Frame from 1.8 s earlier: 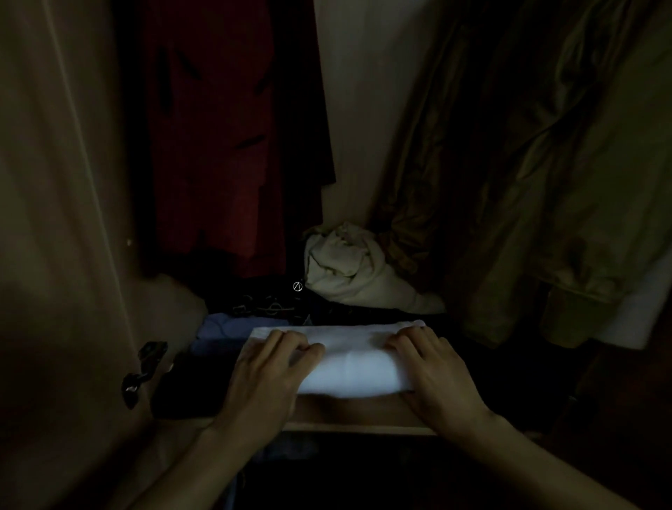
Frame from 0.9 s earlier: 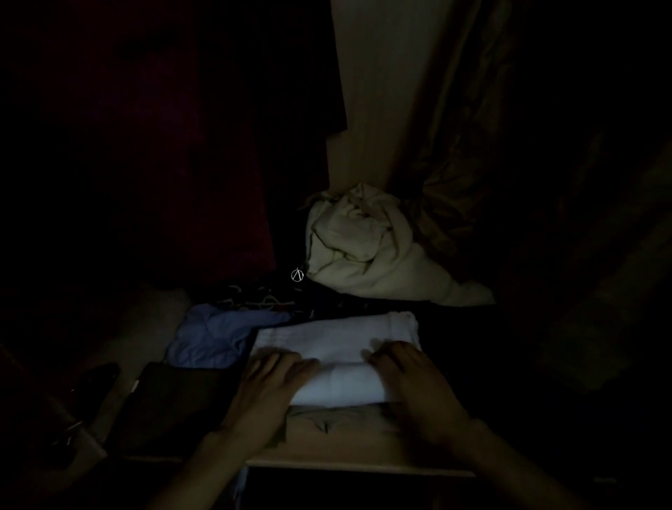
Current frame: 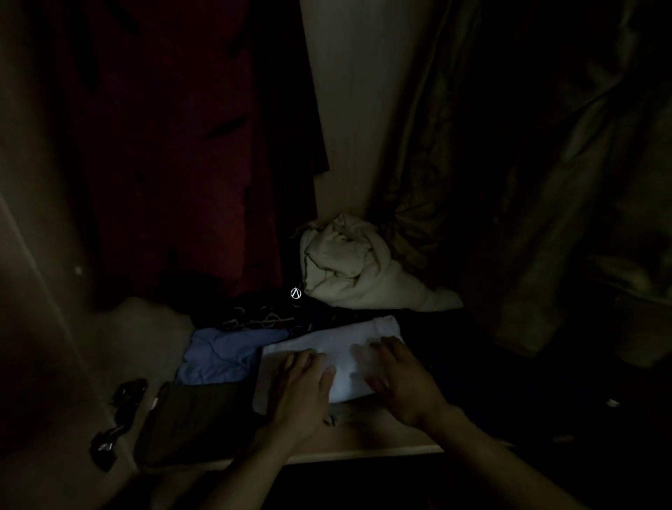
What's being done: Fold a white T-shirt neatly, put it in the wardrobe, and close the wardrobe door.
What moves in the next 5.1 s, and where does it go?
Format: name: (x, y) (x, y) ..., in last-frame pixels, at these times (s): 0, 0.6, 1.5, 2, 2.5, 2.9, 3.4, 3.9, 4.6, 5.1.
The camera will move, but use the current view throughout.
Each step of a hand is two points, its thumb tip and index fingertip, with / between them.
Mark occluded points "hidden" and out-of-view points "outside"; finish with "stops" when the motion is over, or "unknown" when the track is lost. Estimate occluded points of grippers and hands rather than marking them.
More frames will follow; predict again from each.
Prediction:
left hand: (331, 364)/(327, 363) (350, 415)/(338, 395) unknown
right hand: (365, 368)/(373, 356) (424, 443)/(421, 394) unknown

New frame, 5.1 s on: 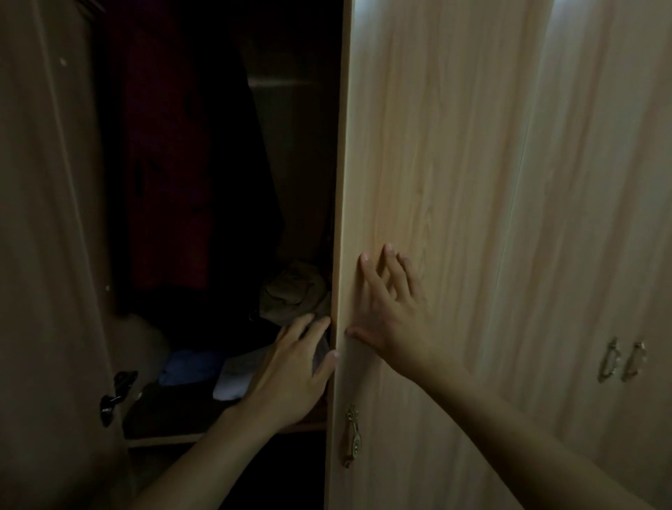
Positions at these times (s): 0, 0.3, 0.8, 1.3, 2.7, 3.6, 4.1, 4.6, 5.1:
light wooden wardrobe door: (425, 231) (424, 231) (415, 231) (409, 232) (308, 251) stops
light wooden wardrobe door: (42, 263) (42, 263) (42, 263) (42, 263) (42, 263) (42, 263) outside outside (50, 246)
left hand: (337, 344)/(327, 307) (328, 333)/(316, 300) (312, 328)/(307, 289) (312, 328)/(304, 288) (240, 404)/(209, 338) unknown
right hand: (346, 332)/(369, 254) (334, 328)/(358, 251) (328, 329)/(347, 254) (340, 301)/(342, 251) (324, 370)/(332, 315) outside outside outside (37, 497)/(65, 379)

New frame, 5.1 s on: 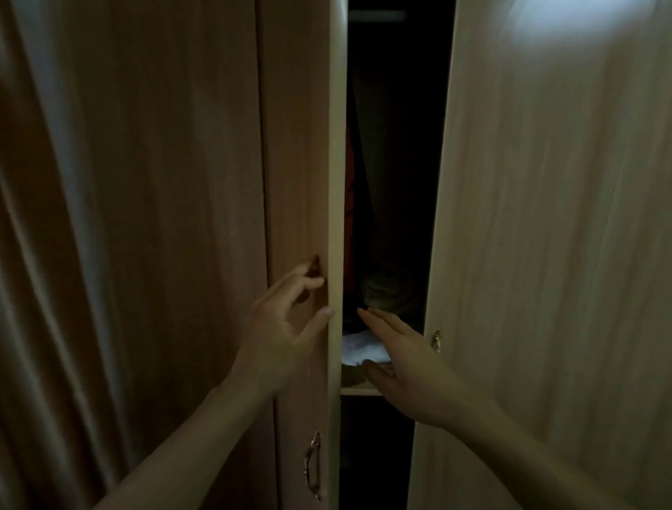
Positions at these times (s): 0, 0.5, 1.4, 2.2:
light wooden wardrobe door: (302, 237) (355, 230) (362, 217) (346, 209)
left hand: (331, 307)/(328, 281) (396, 301)/(413, 261) (420, 298)/(424, 247) (418, 293)/(419, 241)
right hand: (360, 358)/(361, 303) (414, 336)/(410, 295) (436, 289)/(435, 276) (437, 284)/(461, 232)

